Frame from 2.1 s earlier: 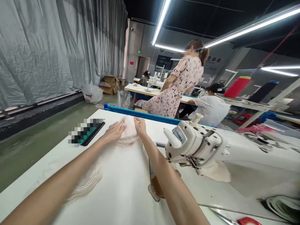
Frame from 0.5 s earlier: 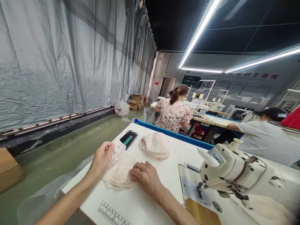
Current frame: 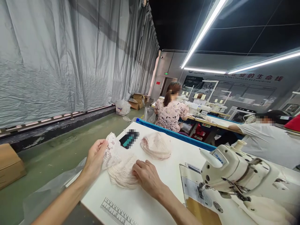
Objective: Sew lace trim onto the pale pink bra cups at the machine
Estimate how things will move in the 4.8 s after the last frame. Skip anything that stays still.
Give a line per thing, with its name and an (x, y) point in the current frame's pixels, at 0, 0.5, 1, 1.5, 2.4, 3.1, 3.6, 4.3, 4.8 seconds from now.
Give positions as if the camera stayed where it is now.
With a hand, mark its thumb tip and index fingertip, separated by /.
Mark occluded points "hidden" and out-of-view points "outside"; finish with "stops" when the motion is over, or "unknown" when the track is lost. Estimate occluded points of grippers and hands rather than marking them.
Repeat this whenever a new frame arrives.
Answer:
pale pink lace cup piece: (111, 152) (111, 153) (93, 145) outside (187, 224) (187, 216) stops
pale pink lace cup piece: (124, 172) (124, 174) (169, 182) outside outside outside stops
sheer mesh lining piece: hidden hidden hidden hidden hidden (256, 215) outside hidden hidden
left hand: (111, 140)/(109, 144) (111, 141)/(108, 145) (89, 140)/(90, 138) outside outside outside outside unknown
right hand: (139, 170)/(137, 175) (135, 170)/(135, 177) (199, 180)/(190, 177) outside outside (268, 220)/(266, 219) outside unknown

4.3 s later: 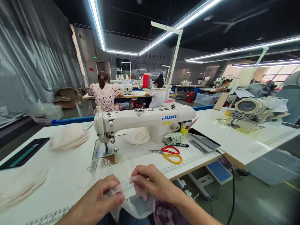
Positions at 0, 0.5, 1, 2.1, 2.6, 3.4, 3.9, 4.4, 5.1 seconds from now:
sheer mesh lining piece: (131, 197) outside outside (97, 168) (102, 170) stops
sheer mesh lining piece: hidden hidden hidden hidden (132, 137) (133, 137) (141, 134) (157, 159) outside
left hand: (129, 192)/(119, 201) outside outside (80, 157)/(86, 162) unknown
right hand: (131, 177)/(131, 185) (122, 207)/(122, 204) outside (108, 162)/(106, 165) (130, 146)/(130, 143) (136, 136)/(137, 135) (145, 131)/(144, 134) (158, 138)/(159, 142) (128, 218)/(132, 220)

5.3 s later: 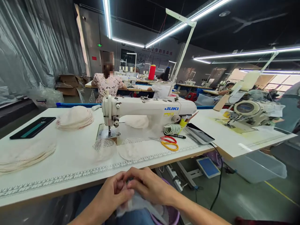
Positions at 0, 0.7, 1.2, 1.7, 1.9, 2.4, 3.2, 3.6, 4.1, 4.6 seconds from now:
pale pink lace cup piece: (130, 150) (130, 150) (130, 150) (130, 150) (134, 150) (141, 145) (147, 139) stops
sheer mesh lining piece: (104, 151) (104, 151) (104, 151) (104, 151) (104, 151) (104, 157) (107, 159) (107, 160) (108, 160) (108, 157)
sheer mesh lining piece: (138, 203) (133, 163) (139, 138) (139, 138) (138, 140) (140, 143) (148, 140) stops
right hand: (129, 184)/(126, 185) (141, 162)/(143, 167) (153, 131)/(151, 130) (145, 124)/(141, 121) (155, 135)/(151, 133) (145, 144)/(142, 141) (109, 135)/(110, 138) (111, 137)/(108, 137) (112, 139)/(107, 141) (109, 141)/(111, 143)

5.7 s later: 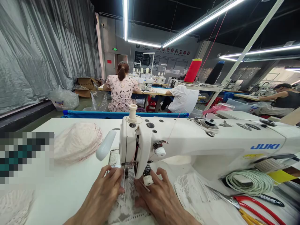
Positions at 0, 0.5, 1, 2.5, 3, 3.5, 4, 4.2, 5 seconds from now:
pale pink lace cup piece: (127, 200) (124, 204) (124, 202) (122, 168) (121, 171) (116, 164) outside outside outside
sheer mesh lining piece: (127, 203) (124, 207) (125, 204) (122, 170) (121, 173) (116, 164) outside outside outside
left hand: (121, 179)/(123, 189) outside/(125, 224) (116, 216)/(122, 224) (123, 192)/(128, 183) (120, 195)/(127, 189) (121, 182)/(124, 172) outside/(106, 222) (97, 215)/(103, 211) outside
right hand: (132, 198)/(138, 187) (133, 222)/outside (136, 220)/outside (127, 214)/(131, 187) (128, 211)/(133, 191) (128, 198)/(132, 180) outside/(122, 212) outside/(115, 218) outside

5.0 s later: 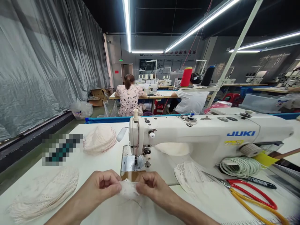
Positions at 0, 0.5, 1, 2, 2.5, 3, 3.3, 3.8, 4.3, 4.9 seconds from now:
pale pink lace cup piece: (127, 195) outside hidden outside outside (125, 214) (131, 190) (133, 186) (132, 185) (134, 183)
sheer mesh lining piece: (127, 200) outside hidden outside outside (121, 218) (129, 192) (131, 188) (131, 186) (134, 186)
left hand: (124, 183)/(116, 194) outside unknown
right hand: (133, 186)/(142, 192) outside unknown

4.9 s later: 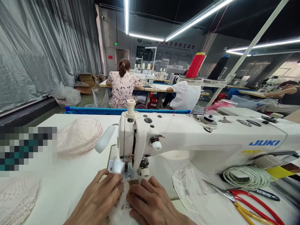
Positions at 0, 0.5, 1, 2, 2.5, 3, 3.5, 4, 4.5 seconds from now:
pale pink lace cup piece: (121, 201) (118, 185) (119, 172) (119, 168) (117, 164) (114, 160) (110, 198) (114, 195) (117, 191)
sheer mesh lining piece: (120, 206) (117, 188) (119, 175) (119, 169) (117, 166) (113, 161) (94, 203) (97, 202) (100, 197)
left hand: (114, 187)/(124, 191) (124, 178)/(126, 172) (123, 181)/(124, 184) (122, 179)/(126, 183) (122, 178)/(122, 185) (125, 174)/(127, 164) (117, 204)/(123, 207) (125, 213)/(123, 202) (128, 212)/(127, 195)
right hand: (129, 208)/(128, 200) (127, 203)/(128, 184) (130, 189)/(128, 182) (132, 184)/(130, 183) (128, 207)/(129, 184) (125, 206)/(127, 184) outside/(132, 207) outside/(130, 205) outside/(133, 201)

